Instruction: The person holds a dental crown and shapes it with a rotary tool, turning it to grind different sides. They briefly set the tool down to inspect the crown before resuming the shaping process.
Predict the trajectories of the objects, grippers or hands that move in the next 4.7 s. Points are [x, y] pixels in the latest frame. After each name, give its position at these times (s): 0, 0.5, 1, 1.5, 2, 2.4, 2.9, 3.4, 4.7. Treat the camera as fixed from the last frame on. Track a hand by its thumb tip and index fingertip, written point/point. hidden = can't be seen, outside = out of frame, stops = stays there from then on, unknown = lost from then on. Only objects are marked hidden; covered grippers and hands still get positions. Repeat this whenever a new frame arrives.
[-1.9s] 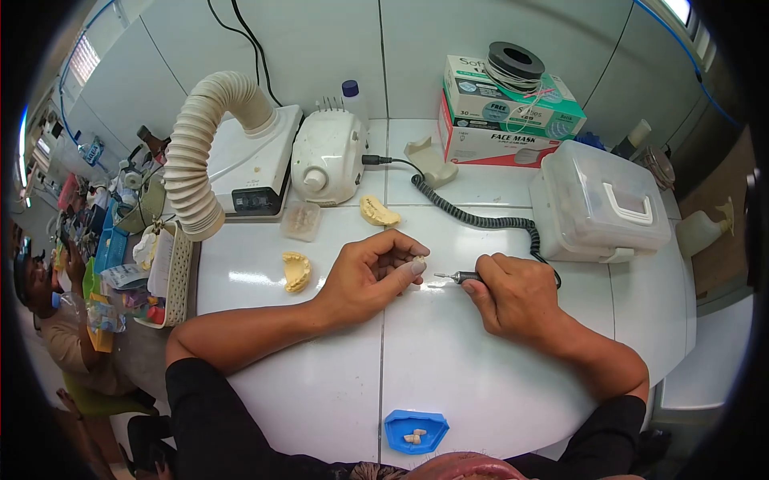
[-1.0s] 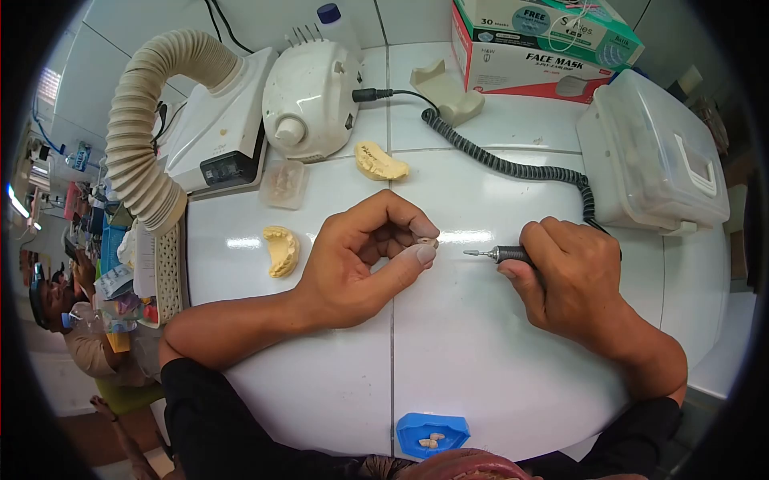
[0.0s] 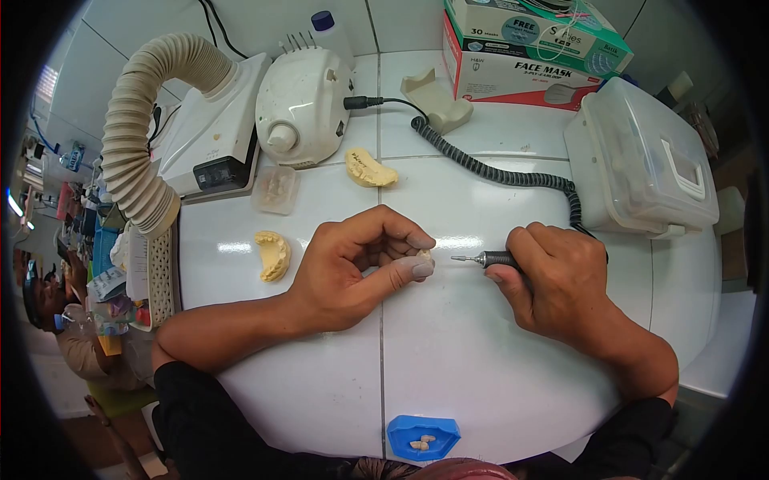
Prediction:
left hand: [420, 270]/[423, 247] [420, 277]/[426, 249] [423, 280]/[430, 253] [423, 279]/[426, 257] [425, 282]/[424, 255] [425, 285]/[423, 259] [425, 275]/[421, 252] [426, 275]/[426, 246] [431, 277]/[428, 252]
right hand: [487, 270]/[524, 265] [487, 271]/[523, 266] [487, 269]/[523, 266] [487, 266]/[524, 264] [487, 269]/[524, 266] [487, 268]/[524, 266] [488, 266]/[523, 264] [480, 267]/[516, 259] [465, 269]/[508, 263]

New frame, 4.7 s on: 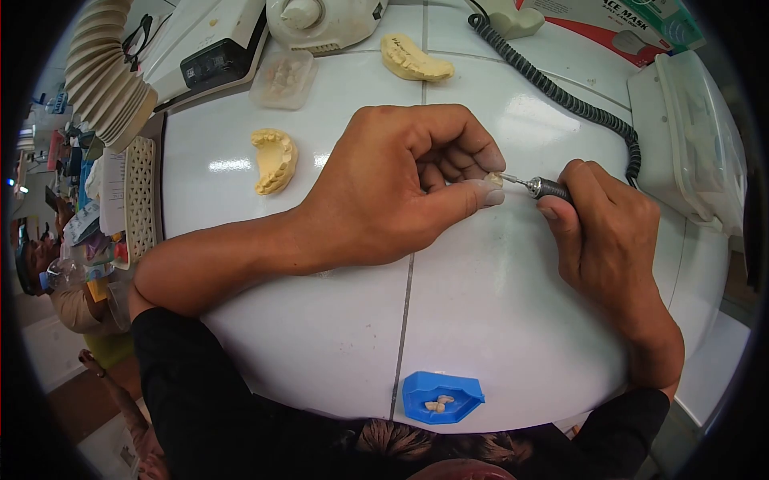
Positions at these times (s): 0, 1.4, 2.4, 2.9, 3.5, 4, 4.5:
small ivory dental crown: [494, 180] [495, 156] [485, 132] [488, 145] [470, 153] [449, 179] [459, 155]
black rotary handpiece with coiled cord: [550, 190] [561, 158] [581, 171] [608, 192] stops
left hand: [489, 203]/[486, 171] [492, 173]/[494, 147] [484, 159]/[492, 141] [491, 164]/[494, 143] [466, 167]/[473, 148] [437, 186]/[460, 163] [454, 170]/[465, 148]
right hand: [529, 200]/[573, 204] [562, 167]/[577, 190] [571, 196]/[591, 173] [456, 471]/[447, 455] [479, 348]/[487, 343] [476, 355]/[486, 350] [477, 349]/[489, 343]

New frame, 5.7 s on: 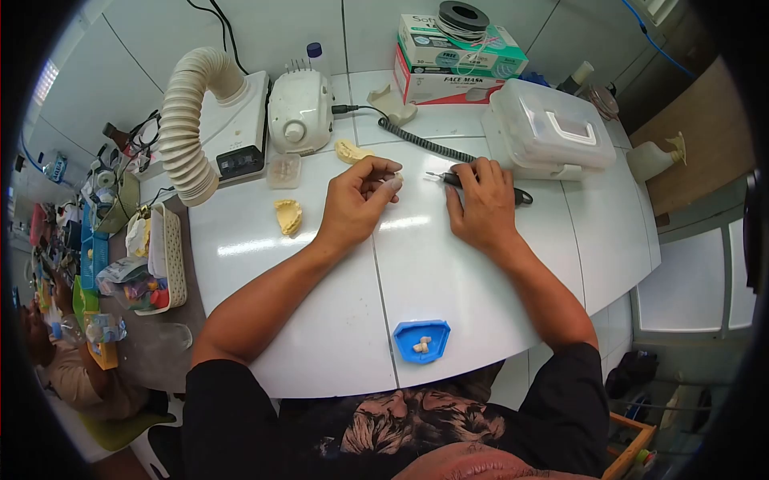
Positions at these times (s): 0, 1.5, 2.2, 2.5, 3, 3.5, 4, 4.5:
small ivory dental crown: [395, 176] [408, 193] stops
black rotary handpiece with coiled cord: [457, 180] [446, 195] [437, 201] stops
left hand: [400, 183]/[397, 172] [407, 205]/[405, 191] [403, 199]/[399, 191] [405, 202]/[399, 198] stops
right hand: [457, 192]/[458, 173] [435, 198]/[458, 203] [426, 203]/[451, 204] stops

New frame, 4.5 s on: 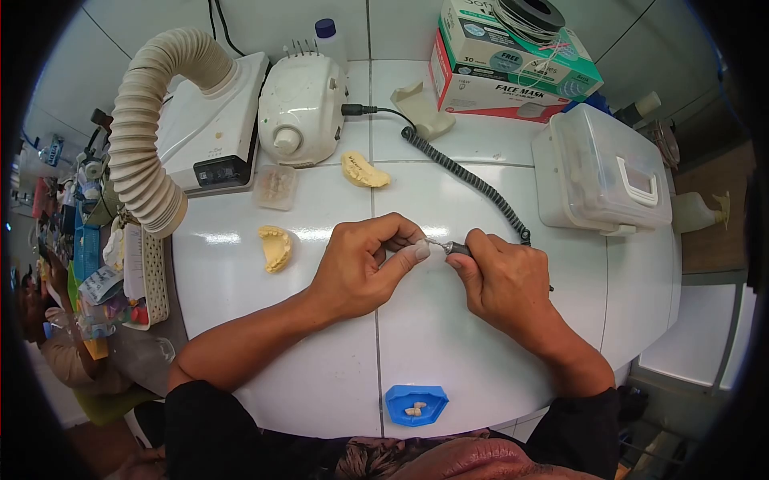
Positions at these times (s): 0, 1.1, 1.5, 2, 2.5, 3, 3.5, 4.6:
small ivory dental crown: [422, 242] [422, 243] [422, 242] [423, 244] [413, 237] [418, 240] [396, 217] [419, 233]
left hand: [421, 255]/[416, 247] [420, 254]/[414, 248] [420, 255]/[415, 249] [423, 256]/[416, 250] [415, 251]/[412, 234] [417, 255]/[413, 239] [396, 226]/[393, 210] [411, 250]/[422, 224]

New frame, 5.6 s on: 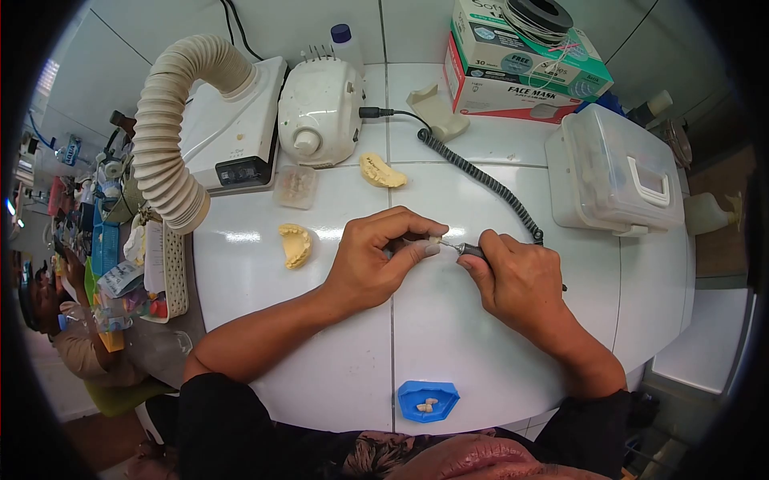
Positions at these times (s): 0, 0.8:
small ivory dental crown: [435, 240] [423, 223]
left hand: [425, 247]/[441, 229] [419, 230]/[425, 216]

